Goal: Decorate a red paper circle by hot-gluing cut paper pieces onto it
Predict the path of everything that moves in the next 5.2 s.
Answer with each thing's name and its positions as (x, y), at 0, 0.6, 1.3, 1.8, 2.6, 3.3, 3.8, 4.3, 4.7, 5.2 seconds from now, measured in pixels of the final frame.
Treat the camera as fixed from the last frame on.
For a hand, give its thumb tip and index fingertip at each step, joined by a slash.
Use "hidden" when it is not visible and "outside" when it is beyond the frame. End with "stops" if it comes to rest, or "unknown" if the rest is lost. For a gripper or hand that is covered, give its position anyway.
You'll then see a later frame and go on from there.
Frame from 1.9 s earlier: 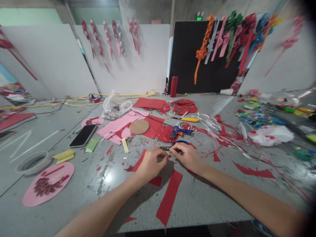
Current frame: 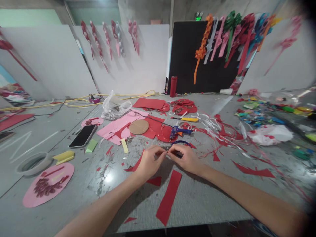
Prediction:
red paper circle: (164, 134) (164, 134) (164, 134) (164, 134) (160, 128) (157, 123) (154, 125) (151, 132) (151, 133) (148, 132)
blue-handled scissors: (177, 144) (177, 144) (177, 144) (177, 144) (177, 144) (177, 144) (177, 144) (176, 150) (178, 149) (182, 135)
small beige paper square: (166, 151) (167, 151) (167, 152) (172, 145) (173, 142) (175, 140) (169, 154) (167, 168) stops
left hand: (165, 153)/(166, 156) (165, 153)/(166, 156) (165, 153)/(166, 156) (157, 139)/(159, 137) unknown
right hand: (167, 153)/(168, 156) (168, 153)/(169, 155) (169, 152)/(169, 154) (174, 145)/(174, 148) (176, 142)/(176, 145) (178, 140)/(178, 142) (172, 156)/(170, 158) (179, 152)/(180, 148) (180, 149)/(180, 147) (186, 138)/(187, 129)

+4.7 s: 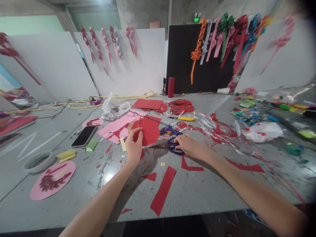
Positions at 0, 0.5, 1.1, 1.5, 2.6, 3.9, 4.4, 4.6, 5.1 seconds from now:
red paper circle: (146, 131) (144, 131) (147, 133) (155, 137) (155, 137) (150, 133) (146, 131) (150, 134) (171, 140)
blue-handled scissors: (171, 145) (176, 132) (176, 136) (175, 137) (172, 139) (172, 145) (174, 144) (178, 147) (178, 147)
left hand: (140, 132)/(142, 129) (139, 131)/(136, 125) (142, 134)/(144, 131) (150, 137)/(149, 132) (153, 140)/(148, 131) (145, 134)/(144, 131) (135, 132)/(139, 136) (141, 135)/(142, 139) (169, 150)/(169, 145)
right hand: (175, 147)/(176, 145) (180, 136)/(182, 128) (175, 140)/(178, 135) (175, 140)/(177, 134) (176, 142)/(177, 138) (174, 149)/(174, 144) (182, 147)/(177, 142) (179, 140)/(175, 137) (171, 142)/(173, 140)

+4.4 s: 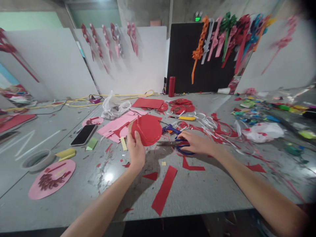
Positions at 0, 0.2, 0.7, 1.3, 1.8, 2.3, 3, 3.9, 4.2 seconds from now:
red paper circle: (147, 130) (152, 133) (173, 139) (173, 144) (173, 141) (173, 141) (169, 143) (169, 143) (169, 146)
left hand: (137, 131)/(140, 135) (143, 134)/(144, 138) (171, 149)/(170, 144) (168, 142)/(166, 146) (169, 145)/(168, 150) (169, 146)/(169, 147) stops
right hand: (183, 147)/(178, 141) (180, 140)/(176, 137) (173, 141)/(175, 139) (170, 143)/(171, 143) (171, 142)/(172, 143) (172, 142)/(171, 142) (172, 143)/(169, 143) stops

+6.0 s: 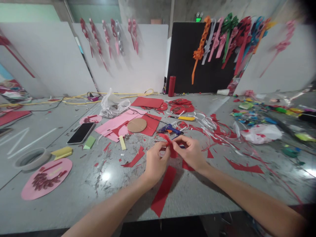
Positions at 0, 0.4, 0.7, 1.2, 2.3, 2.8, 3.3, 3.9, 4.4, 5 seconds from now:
red paper circle: (169, 144) (170, 144) (170, 144) (171, 143) (171, 143) (174, 155) (170, 150) (164, 145) stops
left hand: (168, 147)/(171, 148) (168, 148)/(170, 150) (169, 149)/(172, 148) (168, 147)/(170, 149) (168, 144)/(170, 146) (167, 142)/(165, 148) (168, 143)/(161, 136) (158, 139)/(158, 136) stops
right hand: (173, 142)/(172, 145) (172, 145)/(172, 146) (173, 146)/(173, 146) (173, 145)/(172, 146) (171, 143)/(172, 144) (174, 140)/(173, 131) (176, 136)/(176, 133) (176, 138)/(170, 140) (173, 138)/(175, 144) (173, 140)/(176, 145)

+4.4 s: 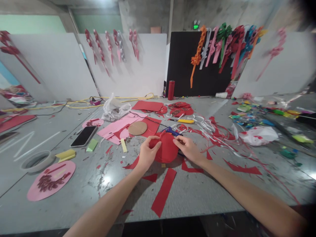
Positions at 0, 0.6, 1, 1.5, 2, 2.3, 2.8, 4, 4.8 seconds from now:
red paper circle: (165, 147) (164, 148) (164, 147) (164, 147) (165, 148) (165, 148) (164, 147) (167, 155) (168, 157)
left hand: (160, 142)/(160, 140) (159, 142)/(158, 139) (160, 141)/(158, 137) (160, 141)/(159, 137) (160, 142)/(160, 138) (160, 141)/(160, 138) (159, 141)/(159, 137) (166, 144)/(164, 141) (167, 147)/(167, 145)
right hand: (173, 140)/(175, 146) (172, 142)/(175, 147) (173, 142)/(175, 147) (173, 141)/(175, 147) (173, 141)/(175, 146) (173, 141)/(176, 146) (173, 141)/(176, 146) (174, 141)/(171, 137) (172, 143)/(170, 143)

